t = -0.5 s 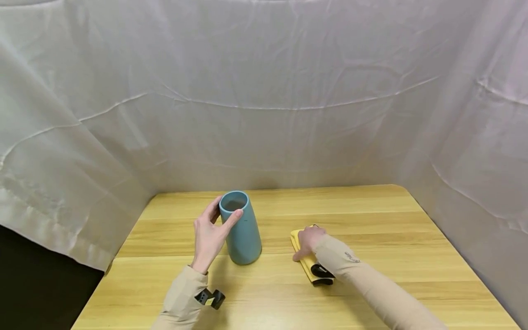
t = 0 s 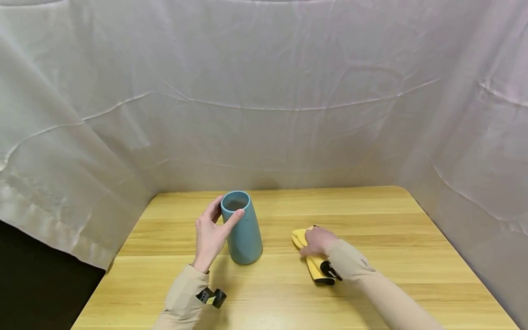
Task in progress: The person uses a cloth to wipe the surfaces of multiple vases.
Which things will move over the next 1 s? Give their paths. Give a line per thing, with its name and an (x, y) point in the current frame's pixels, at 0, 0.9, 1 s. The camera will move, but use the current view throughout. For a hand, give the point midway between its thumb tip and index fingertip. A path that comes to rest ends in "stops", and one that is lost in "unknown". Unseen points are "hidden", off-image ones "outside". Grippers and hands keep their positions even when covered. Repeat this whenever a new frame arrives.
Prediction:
yellow cloth with black trim: (314, 257) (308, 228) (305, 225)
right hand: (308, 251) (316, 235) (314, 231)

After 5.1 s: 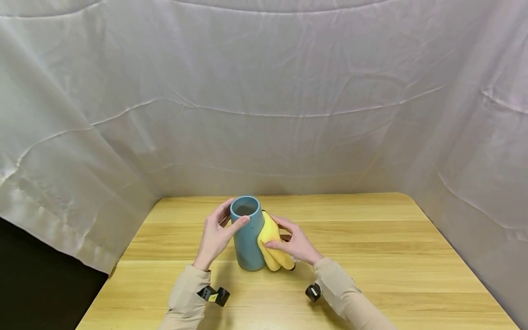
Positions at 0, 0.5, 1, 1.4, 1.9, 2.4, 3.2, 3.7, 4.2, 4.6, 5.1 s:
yellow cloth with black trim: (273, 243) (269, 225) (269, 226) (273, 243) (273, 246) (274, 245) (267, 224) (271, 237) (273, 248) (274, 247) (270, 232)
right hand: (267, 228) (262, 211) (262, 212) (267, 230) (268, 233) (268, 231) (260, 208) (265, 222) (268, 232) (268, 231) (263, 215)

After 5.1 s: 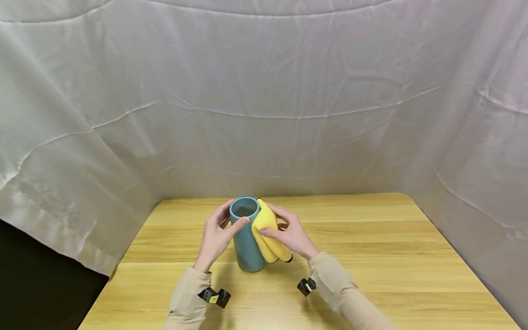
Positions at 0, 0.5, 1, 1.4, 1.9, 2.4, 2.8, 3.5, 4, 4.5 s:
yellow cloth with black trim: (269, 233) (268, 228) (272, 244) (273, 249) (274, 248) (270, 234) (269, 228) (273, 248) (274, 248) (272, 241)
right hand: (262, 216) (261, 212) (266, 228) (267, 233) (267, 233) (263, 217) (261, 211) (267, 233) (267, 232) (265, 224)

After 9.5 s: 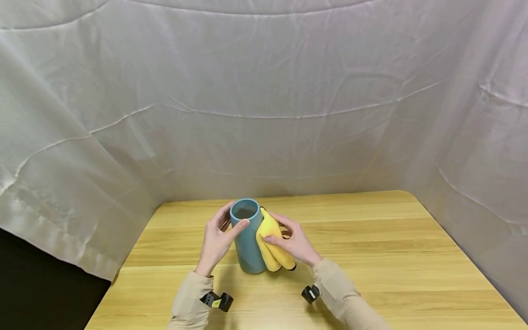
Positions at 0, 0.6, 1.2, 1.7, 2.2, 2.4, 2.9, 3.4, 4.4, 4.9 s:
yellow cloth with black trim: (272, 241) (270, 229) (275, 249) (275, 251) (271, 240) (270, 232) (271, 238) (275, 249) (270, 229) (271, 239)
right hand: (266, 224) (262, 213) (268, 232) (269, 234) (265, 221) (262, 215) (265, 221) (268, 232) (262, 214) (265, 221)

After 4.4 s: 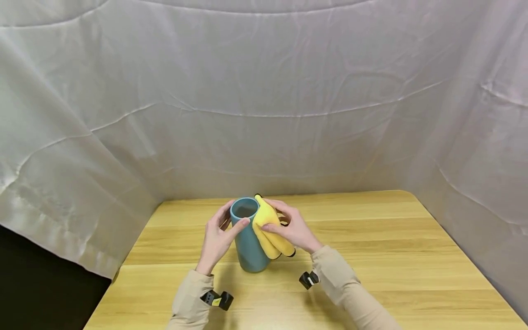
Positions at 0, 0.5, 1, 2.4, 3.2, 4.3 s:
yellow cloth with black trim: (271, 228) (272, 237) (274, 246) stops
right hand: (263, 213) (265, 220) (268, 229) stops

